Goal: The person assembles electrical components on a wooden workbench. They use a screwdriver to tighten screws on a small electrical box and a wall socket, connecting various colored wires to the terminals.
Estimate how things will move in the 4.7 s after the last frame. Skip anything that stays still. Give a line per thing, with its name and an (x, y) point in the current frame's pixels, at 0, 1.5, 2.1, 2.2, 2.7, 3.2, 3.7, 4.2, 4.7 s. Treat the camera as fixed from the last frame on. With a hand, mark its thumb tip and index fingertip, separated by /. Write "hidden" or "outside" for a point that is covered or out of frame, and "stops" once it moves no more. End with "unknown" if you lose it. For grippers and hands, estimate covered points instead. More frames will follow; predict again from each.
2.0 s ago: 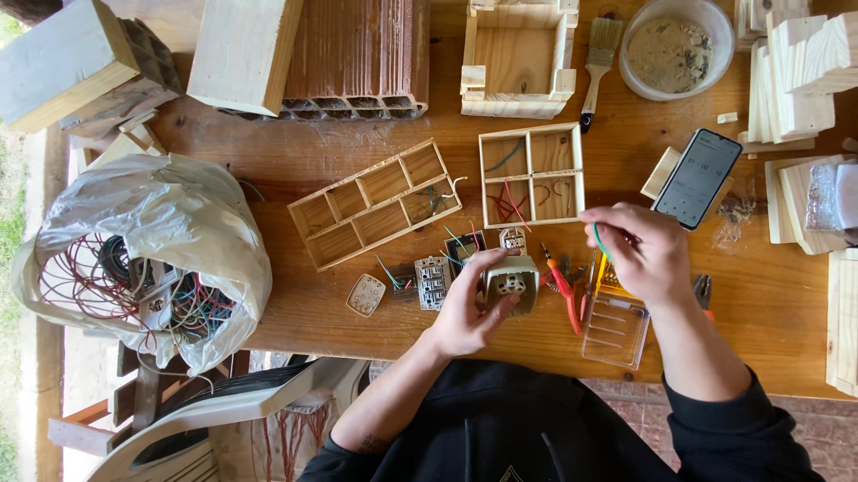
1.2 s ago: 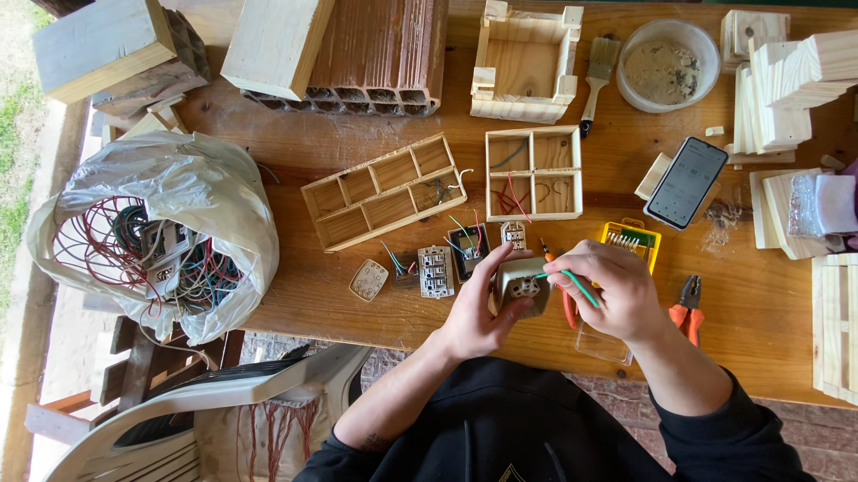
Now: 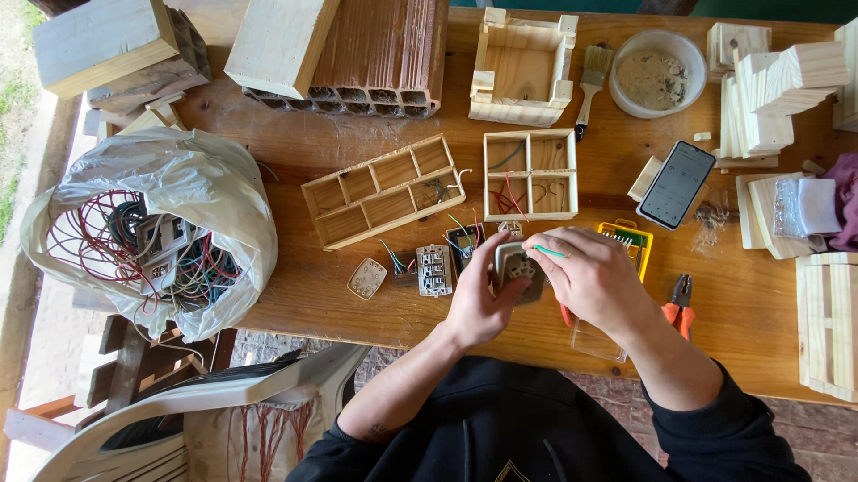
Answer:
square wall socket: (519, 272) (506, 251) (512, 247) (514, 249) (523, 258) (528, 258) (522, 256) stops
short green wire: (547, 250) (519, 187) (529, 193) (533, 195) (547, 205) (552, 205) (546, 201) stops
red and orange screwdriver: hidden (555, 270) (596, 243) (583, 258) (571, 264) (572, 267) (564, 270) stops
left hand: (527, 282)/(507, 229) (509, 252)/(516, 219) (514, 250)/(522, 219) (517, 250)/(525, 220) (525, 260)/(536, 232) (531, 259)/(542, 232) (524, 256)/(534, 228) stops
right hand: (533, 249)/(526, 242) (539, 237)/(554, 249) (589, 248)/(594, 235) (581, 261)/(582, 248) (567, 269)/(566, 255) (570, 284)/(584, 263) (565, 282)/(575, 267) (553, 282)/(575, 264) (559, 271)/(573, 266)

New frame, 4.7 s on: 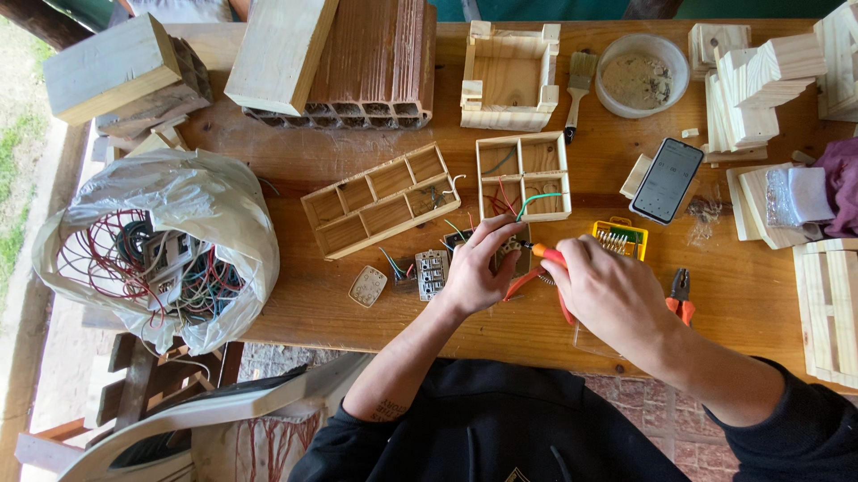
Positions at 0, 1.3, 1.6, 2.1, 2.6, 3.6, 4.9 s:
square wall socket: (513, 253) (523, 256) (526, 259) (525, 257) (524, 263) (484, 253) (477, 250)
short green wire: (535, 198) (547, 205) (553, 210) (553, 207) (557, 215) (487, 197) (458, 212)
short red wire: (500, 195) (500, 195) (500, 195) (500, 195) (500, 195) (500, 195) (504, 175)
left hand: (516, 252)/(524, 224) (525, 256)/(536, 230) (530, 258)/(540, 235) (529, 257)/(539, 232) (528, 261)/(539, 238) (488, 255)/(483, 224) (473, 265)/(462, 223)
right hand: (551, 261)/(565, 256) (552, 265)/(571, 266) (558, 271)/(567, 260) (548, 263)/(566, 262) (547, 264)/(557, 261) (549, 249)/(552, 266) (513, 197)/(515, 201)

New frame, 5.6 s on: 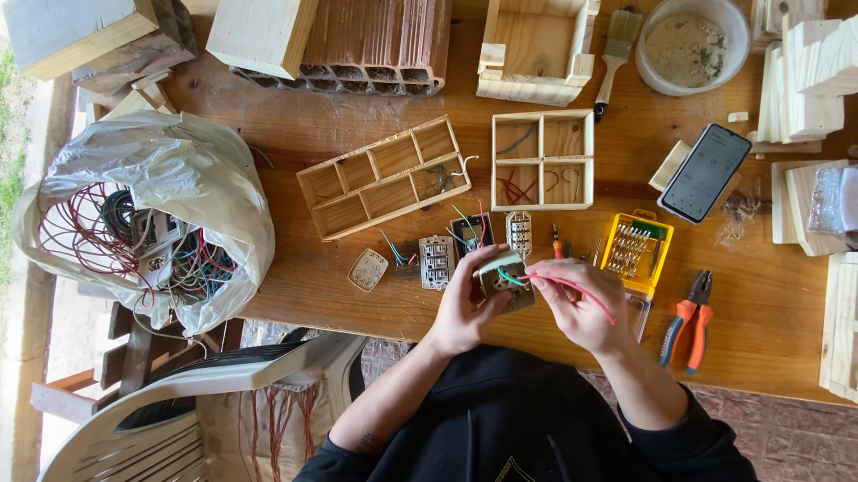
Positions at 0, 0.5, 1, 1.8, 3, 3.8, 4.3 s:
square wall socket: (507, 283) (504, 284) (506, 289) (511, 313) (517, 320) (509, 305) (494, 271)
short green wire: (509, 277) (523, 280) (525, 252) (515, 262) (521, 278) (518, 258) (483, 216)
short red wire: (574, 285) (541, 295) (542, 293) (535, 333) (548, 340) (535, 315) (508, 238)
left hand: (510, 295)/(496, 247) (511, 298)/(498, 255) (511, 304)/(494, 254) (508, 326)/(490, 250) (516, 332)/(503, 253) (509, 315)/(492, 244) (495, 279)/(481, 238)
right hand: (533, 277)/(534, 272) (537, 279)/(535, 275) (535, 275)/(534, 275) (529, 296)/(526, 292) (540, 308)/(544, 307) (522, 295)/(518, 286) (538, 272)/(567, 260)

